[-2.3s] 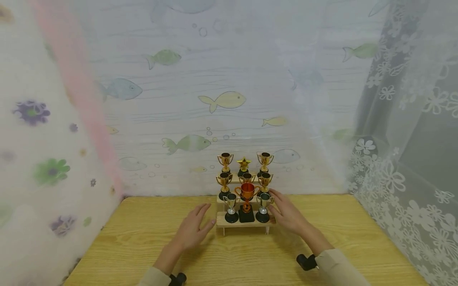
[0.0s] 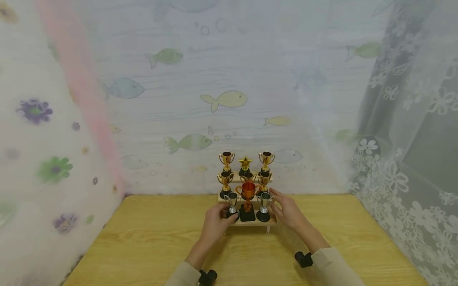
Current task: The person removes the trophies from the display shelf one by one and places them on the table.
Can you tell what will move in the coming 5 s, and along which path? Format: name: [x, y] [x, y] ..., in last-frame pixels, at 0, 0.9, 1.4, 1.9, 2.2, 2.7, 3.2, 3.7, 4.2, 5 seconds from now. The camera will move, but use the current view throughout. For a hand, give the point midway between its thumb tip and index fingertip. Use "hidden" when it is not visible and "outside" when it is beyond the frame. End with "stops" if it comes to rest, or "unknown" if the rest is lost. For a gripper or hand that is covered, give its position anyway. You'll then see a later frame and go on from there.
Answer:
small silver trophy: [233, 207] [233, 206] [232, 207] [230, 207] [227, 206] [222, 206] [216, 207] [211, 207] [206, 205] [199, 206]
left hand: [234, 210] [234, 211] [234, 211] [233, 212] [230, 211] [224, 211] [218, 213] [214, 212] [208, 211] [201, 210]

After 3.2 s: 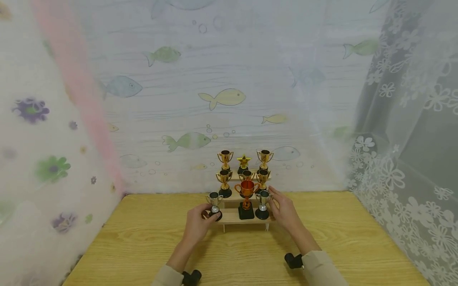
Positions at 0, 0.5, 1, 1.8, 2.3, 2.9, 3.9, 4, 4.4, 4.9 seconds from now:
small silver trophy: [215, 206] [210, 206] [205, 204] [198, 205] [196, 203] stops
left hand: [217, 212] [213, 211] [207, 209] [200, 209] [197, 207] [195, 207] [188, 208] [188, 208] [192, 207] [204, 207]

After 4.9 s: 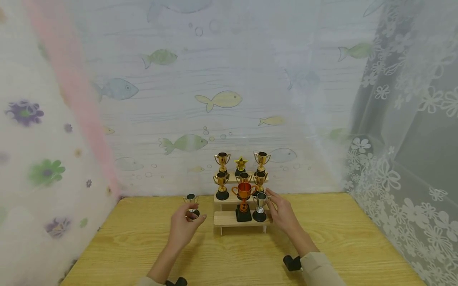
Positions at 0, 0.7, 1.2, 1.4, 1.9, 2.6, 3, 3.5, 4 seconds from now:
red-orange trophy with square black base: [244, 202] [244, 202] [244, 202] [244, 201] [244, 201] [244, 201] [242, 201] [237, 202] [229, 203]
left hand: [201, 210] [228, 210] [239, 210] [241, 209] [245, 211] [246, 210] [245, 211] [239, 211] [231, 212]

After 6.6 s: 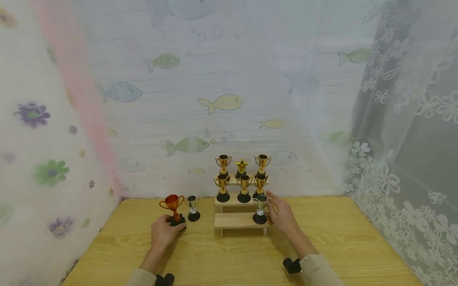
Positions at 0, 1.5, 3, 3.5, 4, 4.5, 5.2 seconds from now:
left hand: [176, 221] [175, 231] [242, 219] [252, 218] [256, 215] stops

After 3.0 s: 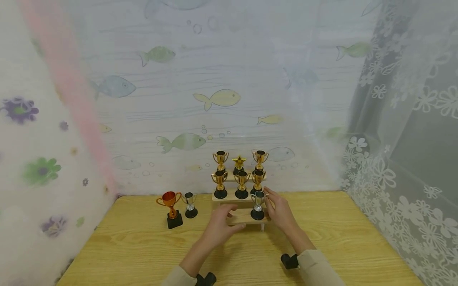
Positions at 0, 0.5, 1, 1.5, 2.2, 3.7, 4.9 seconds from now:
small silver trophy: [258, 205] [258, 205] [258, 205] [258, 205] [257, 205] [251, 208] [241, 208]
left hand: [240, 216] [250, 214] [254, 211] [257, 211] [257, 211] [250, 215] [242, 216]

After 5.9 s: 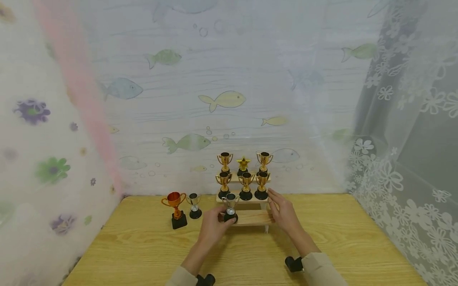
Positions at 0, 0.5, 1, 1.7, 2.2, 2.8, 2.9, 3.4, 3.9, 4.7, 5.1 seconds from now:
small silver trophy: [230, 209] [222, 208] [215, 208] [206, 205] [204, 209] [206, 212] [206, 212] [207, 213] [207, 213] [207, 213] hidden
left hand: [232, 216] [223, 214] [216, 215] [208, 212] [206, 215] [207, 219] [207, 219] [206, 221] [205, 222] [215, 215] [219, 202]

